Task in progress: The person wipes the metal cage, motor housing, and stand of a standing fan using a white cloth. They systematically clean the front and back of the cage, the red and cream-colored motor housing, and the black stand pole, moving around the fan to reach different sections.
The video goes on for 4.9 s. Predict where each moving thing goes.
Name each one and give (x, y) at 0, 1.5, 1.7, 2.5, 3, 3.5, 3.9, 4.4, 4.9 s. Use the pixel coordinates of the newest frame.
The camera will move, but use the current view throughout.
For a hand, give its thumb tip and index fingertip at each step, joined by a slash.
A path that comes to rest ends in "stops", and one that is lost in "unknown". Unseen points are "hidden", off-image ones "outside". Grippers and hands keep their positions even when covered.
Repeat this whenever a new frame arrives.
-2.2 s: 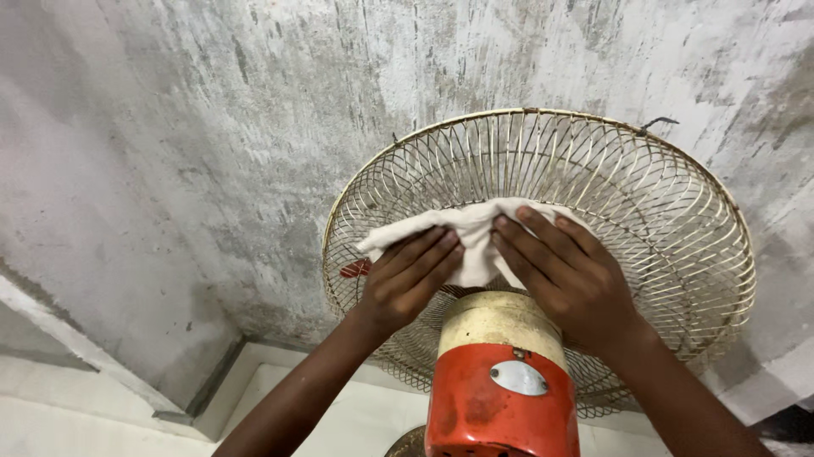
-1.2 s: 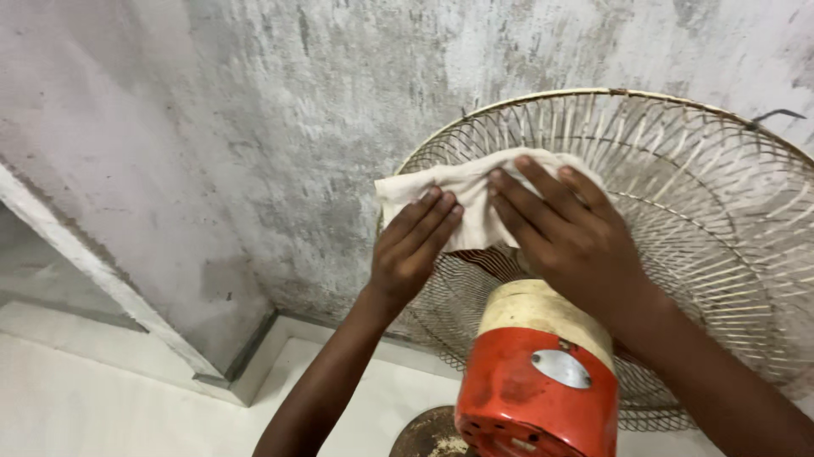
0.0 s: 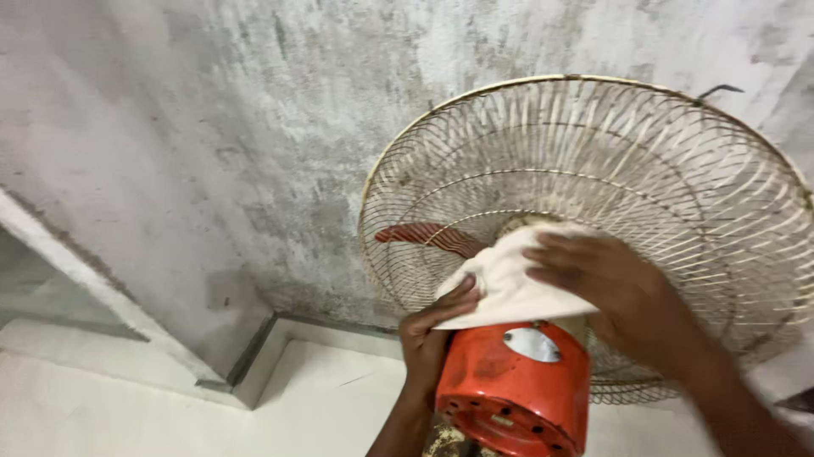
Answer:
white cloth: (515, 279) (489, 282) (367, 235) (372, 281) (445, 232) (579, 115) (566, 153) (653, 145) (616, 145)
left hand: (443, 318)/(462, 296) (413, 297)/(448, 291) (334, 297)/(346, 279) (383, 330)/(379, 300) (421, 268)/(436, 247) (550, 147)/(578, 120) (527, 176)/(555, 160) (613, 165)/(652, 142) (560, 166)/(605, 144)
right hand: (574, 294)/(527, 272) (529, 292)/(508, 267) (443, 242)/(411, 223) (398, 289)/(379, 284) (508, 229)/(446, 230) (640, 154)/(615, 126) (620, 184)/(594, 159) (708, 201)/(695, 154) (671, 190)/(655, 157)

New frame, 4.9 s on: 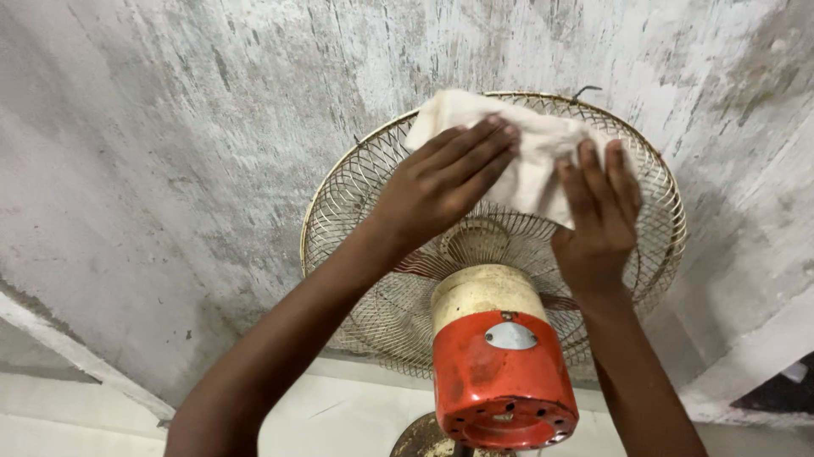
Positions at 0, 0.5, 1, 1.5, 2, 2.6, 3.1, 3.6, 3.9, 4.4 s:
white cloth: (529, 152) (590, 156) (582, 159) (434, 138) (575, 141) (565, 252) (671, 220) (588, 278) (624, 289) (647, 279)
left hand: (484, 173)/(517, 151) (580, 191)/(616, 164) (540, 176)/(576, 159) (383, 166)/(408, 137) (552, 164)/(594, 130) (545, 269)/(577, 260) (663, 244)/(656, 239) (573, 290)/(576, 287) (603, 299)/(603, 294) (629, 285)/(629, 283)
right hand: (582, 189)/(563, 161) (641, 212)/(639, 173) (629, 195)/(627, 162) (480, 142)/(457, 118) (637, 171)/(625, 143) (576, 299)/(582, 276) (664, 290)/(694, 254) (542, 333)/(571, 311) (589, 344)/(620, 317) (606, 344)/(642, 309)

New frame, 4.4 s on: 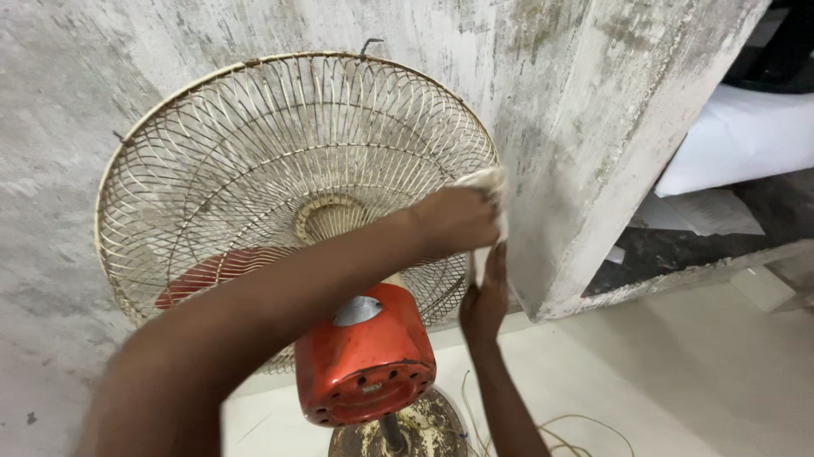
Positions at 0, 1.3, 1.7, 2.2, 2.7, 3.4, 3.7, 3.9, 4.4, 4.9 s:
white cloth: (491, 218) (502, 266) (503, 269) (492, 257) (414, 179) (280, 195) (336, 151) (308, 115) (270, 169) (192, 163)
left hand: (474, 228)/(474, 226) (500, 279)/(502, 279) (504, 275)/(509, 277) (468, 261)/(466, 260) (377, 196)/(390, 188) (244, 227)/(256, 214) (303, 180)/(320, 160) (268, 154)/(288, 128) (235, 200)/(248, 176) (161, 201)/(173, 181)
right hand: (478, 286)/(495, 246) (466, 321)/(496, 289) (471, 313)/(475, 295) (452, 316)/(479, 283) (450, 231)/(438, 197) (325, 198)/(303, 175) (383, 157)/(367, 131) (365, 132)/(345, 104) (335, 166)/(302, 146) (241, 159)/(211, 137)

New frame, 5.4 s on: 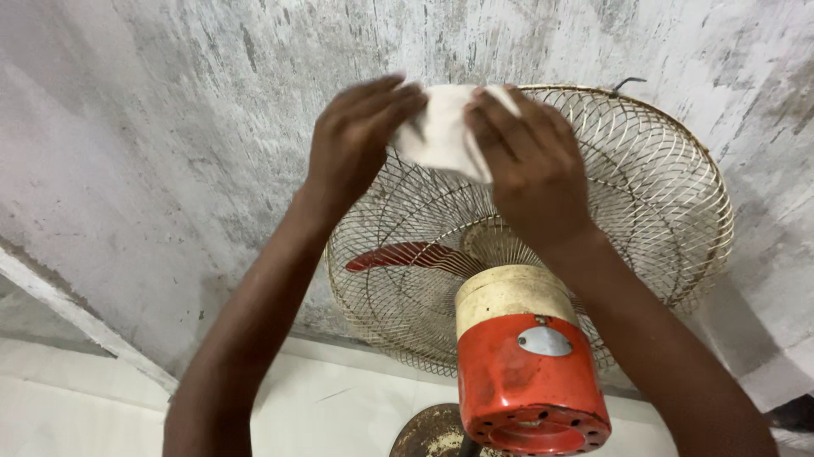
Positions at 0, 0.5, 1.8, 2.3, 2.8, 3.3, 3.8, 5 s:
white cloth: (445, 129) (432, 173) (452, 208) (396, 203) (370, 199) (369, 250) (344, 217) (338, 257)
left hand: (413, 104)/(421, 102) (401, 200)/(416, 188) (407, 230)/(425, 213) (355, 235)/(370, 216) (325, 230)/(342, 211) (343, 285)/(350, 266) (311, 265)/(320, 234) (345, 321)/(331, 277)
right hand: (484, 142)/(471, 113) (480, 166)/(468, 149) (504, 215)/(484, 192) (422, 203)/(397, 188) (409, 204)/(376, 185) (411, 254)/(372, 248) (378, 221)/(345, 207) (347, 258)/(335, 250)

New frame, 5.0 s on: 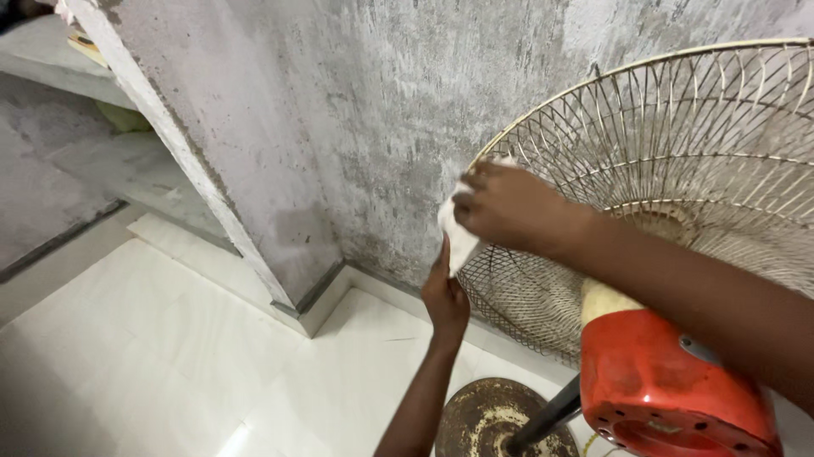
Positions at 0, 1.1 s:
white cloth: (463, 216) (482, 250)
left hand: (447, 282)/(445, 235) (453, 296)/(449, 256)
right hand: (482, 219)/(470, 207) (525, 259)/(475, 239)

